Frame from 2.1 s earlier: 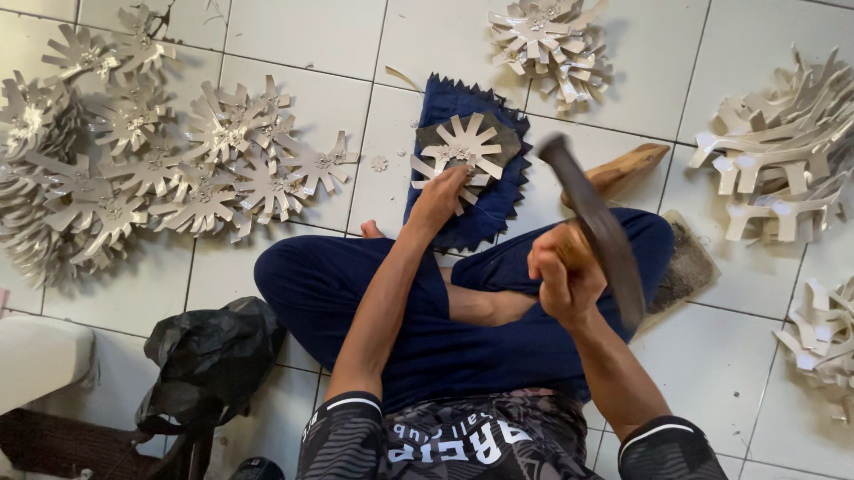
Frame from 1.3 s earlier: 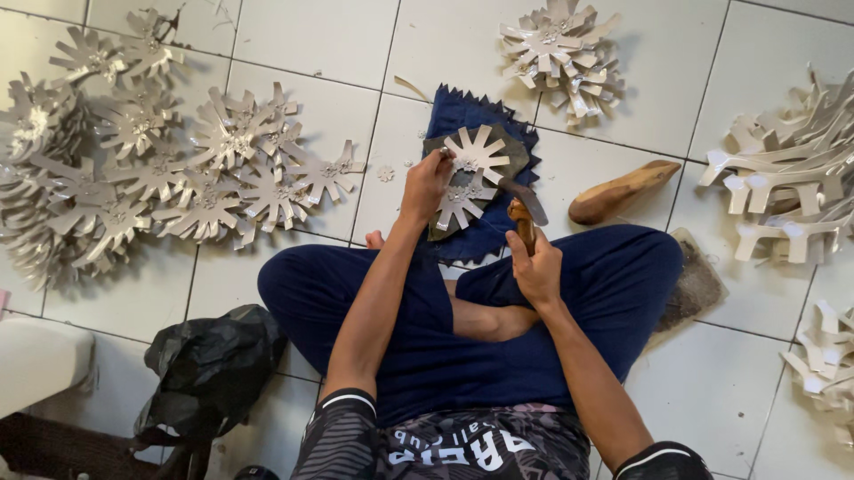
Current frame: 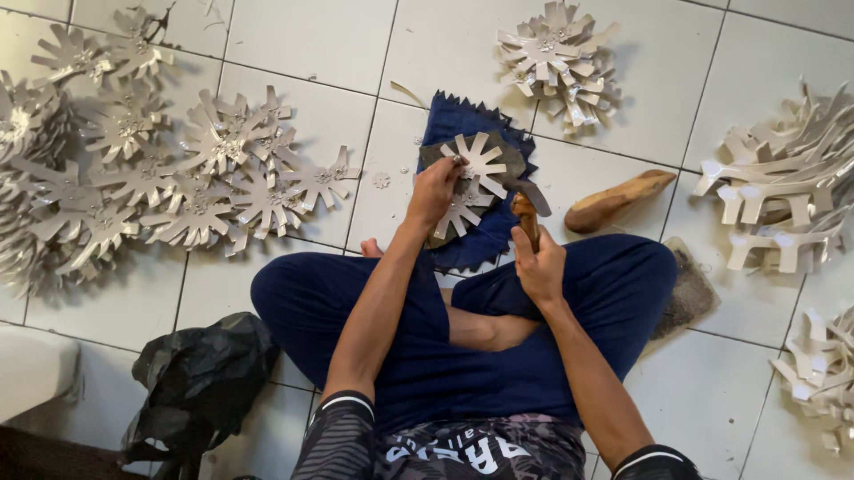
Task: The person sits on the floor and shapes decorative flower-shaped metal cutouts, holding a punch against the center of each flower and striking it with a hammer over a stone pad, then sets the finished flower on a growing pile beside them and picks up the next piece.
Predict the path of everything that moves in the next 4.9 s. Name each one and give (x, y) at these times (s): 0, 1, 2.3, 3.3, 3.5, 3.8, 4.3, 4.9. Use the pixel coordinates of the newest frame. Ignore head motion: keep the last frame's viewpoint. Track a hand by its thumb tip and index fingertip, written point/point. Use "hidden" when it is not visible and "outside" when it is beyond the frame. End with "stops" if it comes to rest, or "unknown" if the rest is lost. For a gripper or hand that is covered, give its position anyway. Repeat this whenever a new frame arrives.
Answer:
wooden-handled hammer: (526, 212) (531, 167) (562, 160) (536, 166) stops
small metal punch: (456, 160) (423, 150) (454, 174) (271, 195) (236, 199) (183, 205) (181, 180) (224, 163)
flower-shaped cutout: (472, 165) (465, 164) (491, 157) (552, 61) (552, 61) (552, 61) hidden hidden
flower-shaped cutout: (460, 208) (460, 208) (490, 183) (571, 98) stops
flower-shaped cutout: (324, 179) (324, 179) (324, 179) (324, 179) (324, 179) (319, 172) (440, 151) (472, 192)
flower-shaped cutout: (270, 201) (270, 201) (270, 201) (270, 201) (270, 201) (270, 201) (260, 179) (286, 180)
left hand: (458, 168)/(463, 161) (429, 157)/(429, 160) (472, 183)/(466, 181) (275, 198)/(259, 203) (225, 207)/(213, 202) (220, 209)/(203, 205) (203, 184)/(198, 193) (235, 175)/(239, 176)
right hand: (515, 230)/(518, 247) (511, 191)/(525, 182) (547, 182)/(551, 190) (510, 195)/(534, 178) (415, 199)/(423, 179) (310, 186)/(314, 159) (446, 129)/(448, 126) (475, 195)/(503, 166)

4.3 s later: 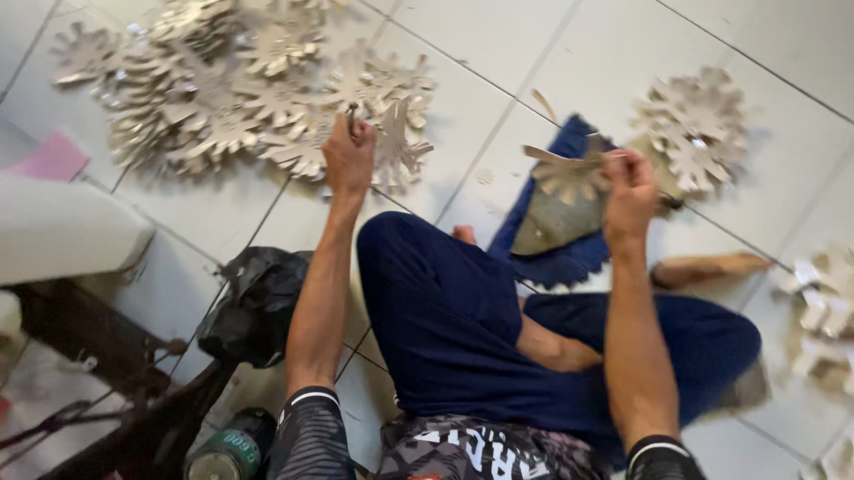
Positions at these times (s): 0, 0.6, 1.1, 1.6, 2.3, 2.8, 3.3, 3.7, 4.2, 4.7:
wooden-handled hammer: (660, 203) (660, 203) (660, 203) (660, 203) (649, 215) (650, 240) (632, 222) (639, 212) (638, 236) (619, 268)
small metal punch: (352, 116) (414, 114) (530, 197) (530, 203) (545, 200) (564, 220) (565, 219) (568, 218) (574, 228) (579, 235)
flower-shaped cutout: (571, 171) (586, 217) (602, 233) (610, 215) (625, 214) (625, 214) (615, 209) (606, 205) (597, 203) (597, 203)
flower-shaped cutout: (396, 140) (431, 149) (544, 241) (546, 227) (558, 237) stops
left hand: (369, 126)/(361, 132) (418, 128)/(420, 130) (545, 205)/(531, 210) (543, 219)/(529, 217) (556, 217)/(556, 209) (570, 233)/(571, 227) (573, 229)/(574, 223) (574, 228)/(574, 225) (575, 236)/(579, 229) (573, 245)/(580, 236)
right hand: (613, 153)/(612, 151) (603, 221)/(641, 203) (641, 225)/(657, 214) (632, 225)/(660, 200) (652, 235)/(694, 222) (640, 246)/(656, 252) (629, 235)/(655, 239) (639, 229)/(664, 225) (642, 252)/(647, 260) (637, 301)/(630, 300)

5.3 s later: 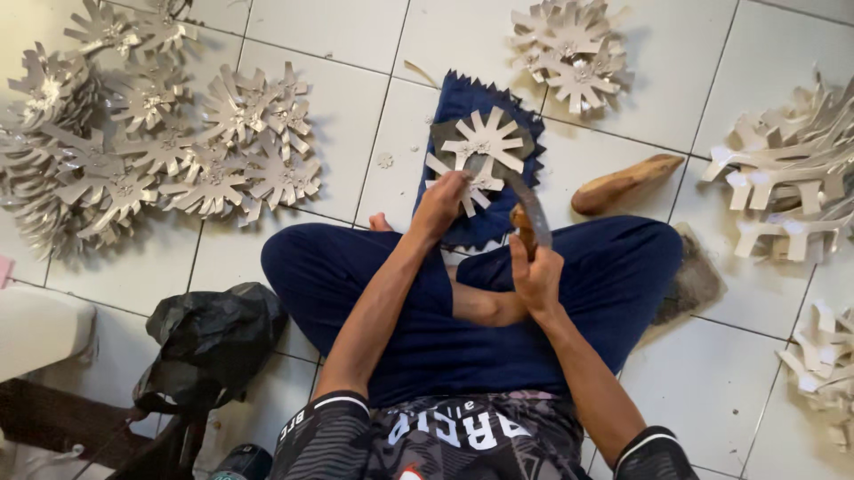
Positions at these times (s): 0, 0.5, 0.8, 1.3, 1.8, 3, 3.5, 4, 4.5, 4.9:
wooden-handled hammer: (524, 220) (525, 214) (580, 234) (536, 209) (514, 176) (531, 161) (513, 167) (558, 153) (557, 154) (529, 150)
small metal punch: (467, 176) (485, 173) (486, 174) (471, 152) (464, 133) (482, 129) (484, 131) (453, 119) (466, 123) (411, 152)
flower-shaped cutout: (486, 141) (486, 141) (486, 141) (486, 141) (485, 131) (489, 129) (489, 123) (492, 135) (495, 146) (463, 152)
left hand: (463, 183)/(470, 174) (483, 185)/(486, 173) (479, 186)/(488, 172) (471, 163)/(476, 154) (464, 142)/(465, 133) (478, 138)/(484, 130) (474, 142)/(486, 127) (463, 120)/(454, 117) (473, 126)/(469, 119) (436, 160)/(422, 154)
right hand: (512, 237)/(520, 240) (515, 228)/(518, 239) (553, 251)/(547, 249) (525, 225)/(529, 238) (502, 187)/(510, 199) (523, 167)/(528, 190) (508, 178)/(520, 179) (537, 164)/(546, 178) (536, 174)/(551, 187) (512, 183)/(526, 176)

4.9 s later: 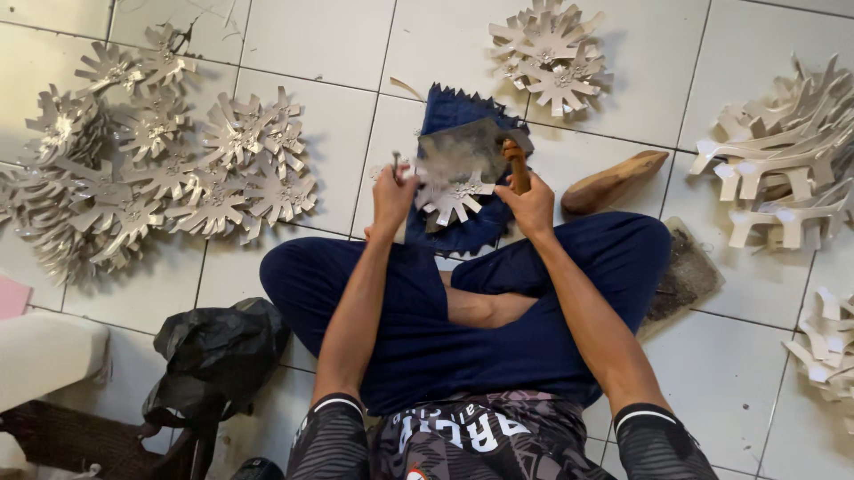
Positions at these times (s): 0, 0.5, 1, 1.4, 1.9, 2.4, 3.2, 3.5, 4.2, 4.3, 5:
wooden-handled hammer: (515, 155) (552, 149) (540, 144) stops
small metal punch: (396, 163) (434, 140) (432, 162) (221, 185) hidden hidden (403, 107) (417, 121) hidden hidden hidden
flower-shaped cutout: (451, 160) (479, 137) (551, 57) stops
flower-shaped cutout: (455, 196) (482, 157) hidden hidden hidden hidden hidden hidden hidden hidden hidden
flower-shaped cutout: (282, 195) (282, 195) (282, 195) (282, 195) (287, 177) (335, 172) (549, 184) (479, 176) (497, 162) (495, 157) (477, 170)
flower-shaped cutout: hidden hidden hidden hidden hidden (266, 193) (419, 151) (426, 172) (426, 165) (425, 166) (441, 176)
left hand: (421, 169)/(407, 163) (462, 136)/(447, 144) (453, 167)/(431, 171) (245, 184)/(230, 190) (259, 191)/(245, 189) (281, 202)/(262, 204) (422, 125)/(410, 116) (432, 135)/(415, 126) (424, 187)/(413, 177) (420, 181)/(418, 175) (430, 199)/(430, 197)
right hand: (496, 186)/(509, 179) (533, 166)/(538, 168) (529, 159)/(546, 147) (514, 165)/(539, 149) (284, 184)/(297, 151) (332, 163)/(341, 162) (575, 168)/(577, 168) (487, 153)/(501, 123) (520, 156)/(522, 148) (518, 152)/(522, 142) (497, 170)/(517, 147)

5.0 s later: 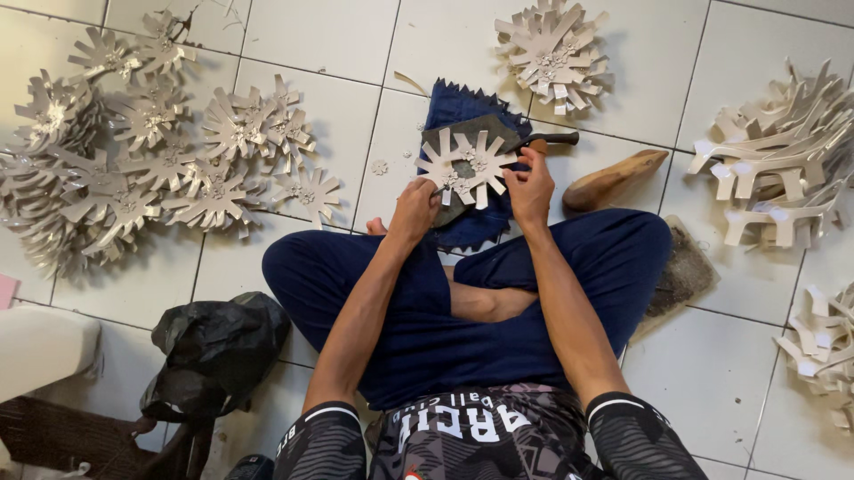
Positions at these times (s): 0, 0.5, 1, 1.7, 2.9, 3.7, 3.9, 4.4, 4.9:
wooden-handled hammer: (540, 144) (540, 144) (539, 146) (520, 185) (572, 226) (529, 190) (550, 169) (540, 176) (559, 181)
small metal punch: hidden (425, 170) (428, 168) (444, 166) (460, 175) (462, 131) (469, 133) (468, 132) (483, 143)
left hand: (435, 194)/(435, 192) (428, 178)/(430, 172) (432, 178)/(432, 170) (447, 174)/(449, 166) (456, 187)/(462, 174) (465, 141)/(467, 135) (463, 144)/(469, 131) (470, 143)/(474, 134) (482, 164)/(484, 141)
right hand: (502, 165)/(522, 143) (502, 165)/(513, 155) (515, 163)/(533, 149) (502, 199)/(508, 208) (531, 238)/(531, 238) (510, 196)/(513, 205) (526, 178)/(530, 184) (518, 182)/(524, 201) (540, 189)/(542, 196)

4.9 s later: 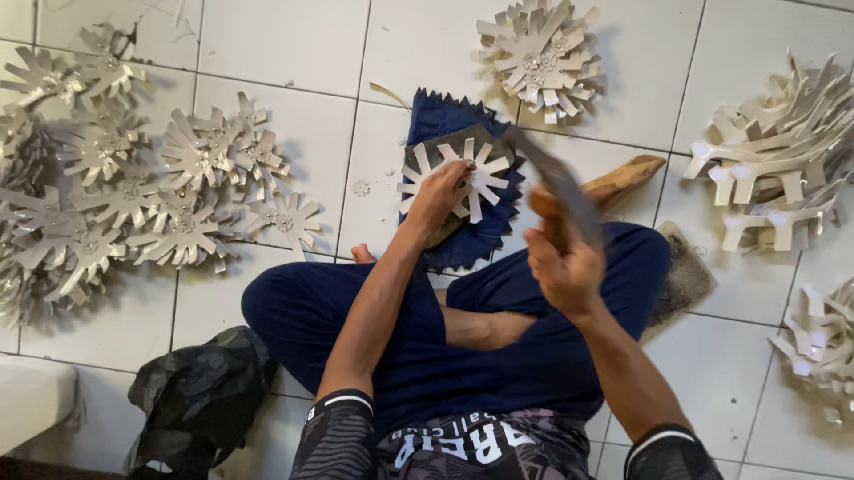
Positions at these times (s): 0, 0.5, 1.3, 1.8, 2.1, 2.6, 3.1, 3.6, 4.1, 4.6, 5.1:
wooden-handled hammer: (552, 200) (531, 188) (568, 103) (586, 155) (577, 143) (545, 130) (494, 167) (546, 139) (551, 150) stops
small metal punch: (470, 165) (444, 150) (448, 103) (527, 18) (640, 36) (470, 145) (184, 227) (180, 203) (175, 177) (171, 150) (372, 180)
flower-shaped cutout: (476, 175) (476, 174) (511, 126) (560, 42) (656, 73) stops
flower-shaped cutout: (434, 180) (434, 180) (495, 130) (568, 30) hidden hidden hidden hidden hidden hidden hidden
flower-shaped cutout: (287, 220) (287, 220) (287, 220) (287, 220) (287, 220) (287, 220) (287, 220) (287, 220) (287, 220) (316, 195) (509, 180)
flower-shaped cutout: hidden hidden hidden hidden hidden hidden (197, 138) (197, 138) (212, 134) (197, 136) (423, 177)
pile of flower cutouts: (539, 60) (539, 60) (539, 60) (557, 61) (650, 89) (658, 79) stops
left hand: (470, 187)/(471, 164) (447, 158)/(449, 155) (480, 109)/(456, 117) (575, 41)/(539, 22) (681, 69)/(643, 41) (487, 157)/(475, 137) (213, 224)/(194, 234) (163, 150)/(145, 143) (204, 150)/(199, 144) (169, 147)/(170, 147) (396, 187)/(389, 184)
right hand: (536, 234)/(537, 237) (507, 211)/(515, 223) (554, 132)/(558, 143) (602, 158)/(602, 174) (620, 148)/(620, 158) (573, 160)/(587, 166) (496, 210)/(504, 196) (506, 178)/(541, 171) (276, 221)/(279, 188) (309, 174)/(311, 179) (537, 171)/(537, 163)

